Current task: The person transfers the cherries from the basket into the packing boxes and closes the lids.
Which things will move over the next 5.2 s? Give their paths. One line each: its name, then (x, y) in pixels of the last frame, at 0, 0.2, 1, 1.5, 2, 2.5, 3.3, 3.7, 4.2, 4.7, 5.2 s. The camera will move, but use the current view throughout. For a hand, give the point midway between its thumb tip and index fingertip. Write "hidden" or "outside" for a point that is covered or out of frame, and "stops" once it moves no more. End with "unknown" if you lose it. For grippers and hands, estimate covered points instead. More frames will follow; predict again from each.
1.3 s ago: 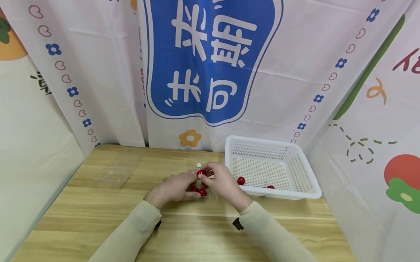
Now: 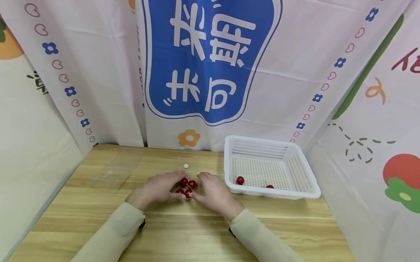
clear plastic box with round sticker: (186, 180) (185, 181) (183, 181) (184, 179) (183, 179) (183, 178) (183, 179) (183, 182) (185, 185) (187, 188) (187, 189)
left hand: (182, 185) (181, 185) (177, 166) (176, 154) (176, 154) (176, 150) (176, 154) (179, 163) (180, 173) (181, 186) (180, 190)

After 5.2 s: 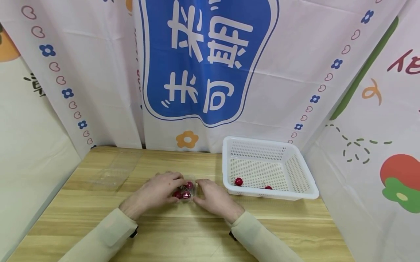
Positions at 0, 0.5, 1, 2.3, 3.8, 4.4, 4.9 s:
clear plastic box with round sticker: (185, 191) (184, 189) (184, 189) (184, 184) stops
left hand: (178, 192) (178, 190) (177, 190) (167, 180) stops
right hand: (189, 189) (189, 185) (189, 184) (191, 181) stops

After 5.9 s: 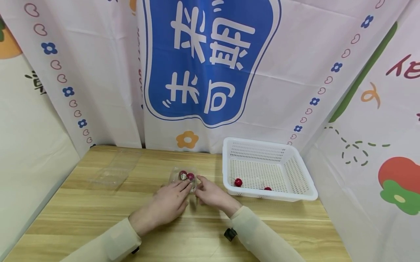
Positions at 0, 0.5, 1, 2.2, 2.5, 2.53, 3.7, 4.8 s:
clear plastic box with round sticker: (184, 179) (176, 171) (167, 162) (158, 157) stops
clear plastic clamshell box: (115, 170) (115, 170) (115, 170) (115, 170) (115, 170) (115, 170) (121, 166) (131, 159)
left hand: (184, 192) (177, 183) (169, 176) (156, 165) (151, 166) (150, 166) (117, 179) (138, 168)

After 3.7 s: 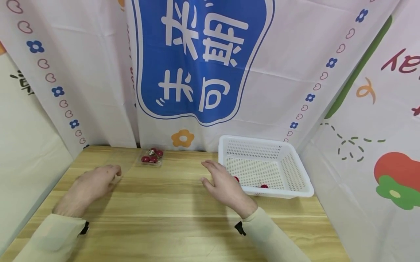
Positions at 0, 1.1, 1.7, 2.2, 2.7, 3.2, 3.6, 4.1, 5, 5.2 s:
clear plastic clamshell box: (115, 167) (124, 159) (150, 160) (165, 165) (173, 169) (179, 172) (179, 173) stops
left hand: (110, 180) (131, 169) (154, 176) (163, 177) (172, 181) (182, 185) (186, 181) (175, 174) unknown
right hand: (196, 170) (206, 168) (208, 168) (210, 169) stops

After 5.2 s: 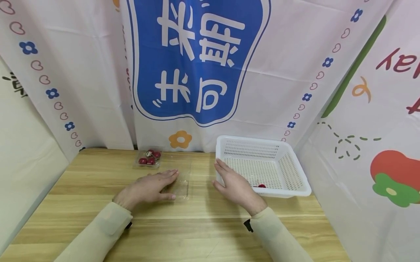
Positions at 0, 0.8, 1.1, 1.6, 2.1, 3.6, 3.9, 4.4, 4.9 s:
red cherry: (262, 186) (262, 186) (262, 186) (262, 186) (262, 186) (245, 173) (240, 169) (231, 163) (220, 161)
white plastic basket: (261, 166) (250, 161) stops
right hand: (208, 172) (198, 169) (202, 166) (221, 161) (236, 170) (243, 178) (239, 175) (229, 169) (218, 167)

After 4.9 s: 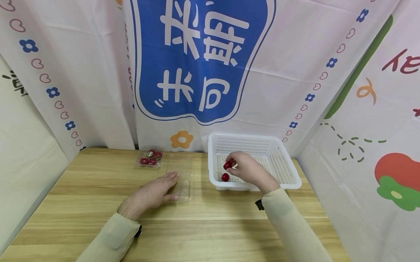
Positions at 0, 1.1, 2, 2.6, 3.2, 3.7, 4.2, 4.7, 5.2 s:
red cherry: (228, 165) (207, 168) (190, 179) (184, 189) stops
right hand: (220, 167) (201, 170) (184, 181) (179, 190) (178, 193) (177, 192) (188, 176) (208, 167) (222, 168)

